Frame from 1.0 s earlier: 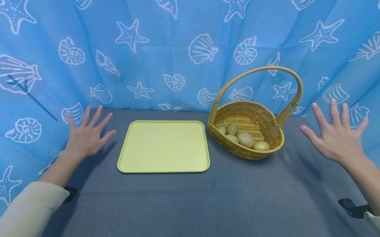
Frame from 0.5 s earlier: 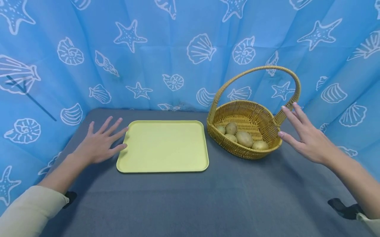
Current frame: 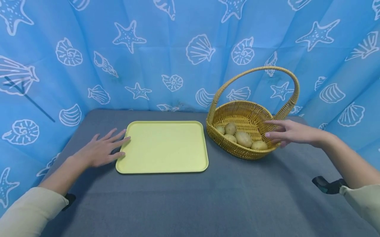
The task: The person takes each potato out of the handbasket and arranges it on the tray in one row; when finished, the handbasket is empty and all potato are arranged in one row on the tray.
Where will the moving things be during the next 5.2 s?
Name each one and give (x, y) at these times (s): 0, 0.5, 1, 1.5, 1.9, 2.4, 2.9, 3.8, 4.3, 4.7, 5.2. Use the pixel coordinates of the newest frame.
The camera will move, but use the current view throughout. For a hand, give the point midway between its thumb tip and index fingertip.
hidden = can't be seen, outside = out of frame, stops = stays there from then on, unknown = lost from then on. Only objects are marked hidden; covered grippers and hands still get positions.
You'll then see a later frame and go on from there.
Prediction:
round yellow-brown potato: (259, 146) (259, 146) (259, 146) (259, 147) (259, 147) (258, 142) (250, 138) (200, 140) (168, 151) (144, 158) (128, 163)
right hand: (269, 127) (261, 132) (260, 142) (258, 145) (257, 145) (258, 142) (251, 136) (202, 139) (170, 150) (145, 157) (129, 162)

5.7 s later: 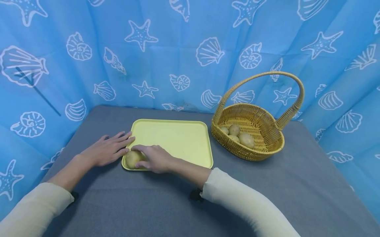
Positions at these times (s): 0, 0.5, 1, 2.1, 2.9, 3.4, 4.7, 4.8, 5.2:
large oval potato: (246, 140) (246, 140) (246, 140) (246, 140) (246, 138) (246, 138) (238, 132) (232, 135) (209, 143)
right hand: (136, 158) (159, 158) (220, 134) (250, 136) (247, 137) (246, 137) (238, 132) (233, 134) (209, 143)

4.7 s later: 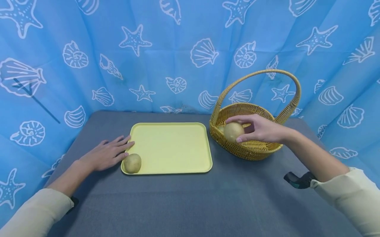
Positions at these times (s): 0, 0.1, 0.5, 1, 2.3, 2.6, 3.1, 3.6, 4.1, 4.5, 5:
large oval potato: (234, 132) (228, 135) (205, 144) (175, 152) (151, 161) stops
right hand: (234, 132) (229, 135) (205, 145) (174, 153) (154, 158) (174, 153) (229, 132) (238, 120) (237, 121) (235, 123) (232, 126)

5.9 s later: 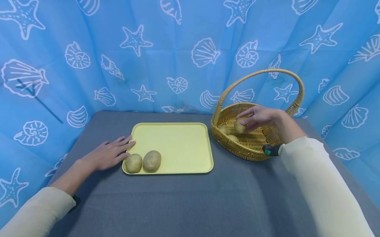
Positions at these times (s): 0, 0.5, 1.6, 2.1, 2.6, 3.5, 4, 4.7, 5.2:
darker oblong potato: (240, 126) (247, 125) (198, 145) (179, 158) (167, 162) stops
right hand: (243, 121) (248, 121) (198, 142) (179, 154) (170, 154) (214, 138) (232, 129) (237, 138) (235, 139)

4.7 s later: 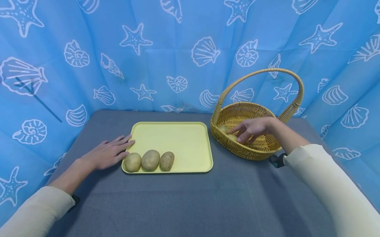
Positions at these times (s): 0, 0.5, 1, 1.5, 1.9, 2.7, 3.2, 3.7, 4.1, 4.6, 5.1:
small yellowish potato: (232, 138) (232, 137) (233, 134) (231, 132) (218, 140) (185, 159) (180, 163) stops
right hand: (237, 137) (235, 138) (236, 135) (234, 132) (221, 139) (189, 160) (184, 159) (206, 135) (228, 126) (233, 121) (230, 124)

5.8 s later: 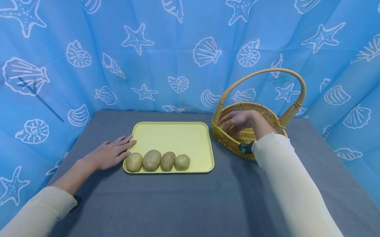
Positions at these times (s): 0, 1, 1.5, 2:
small round pale potato: (224, 128) (234, 127) (211, 150) (196, 163)
right hand: (225, 127) (235, 127) (213, 150) (199, 159)

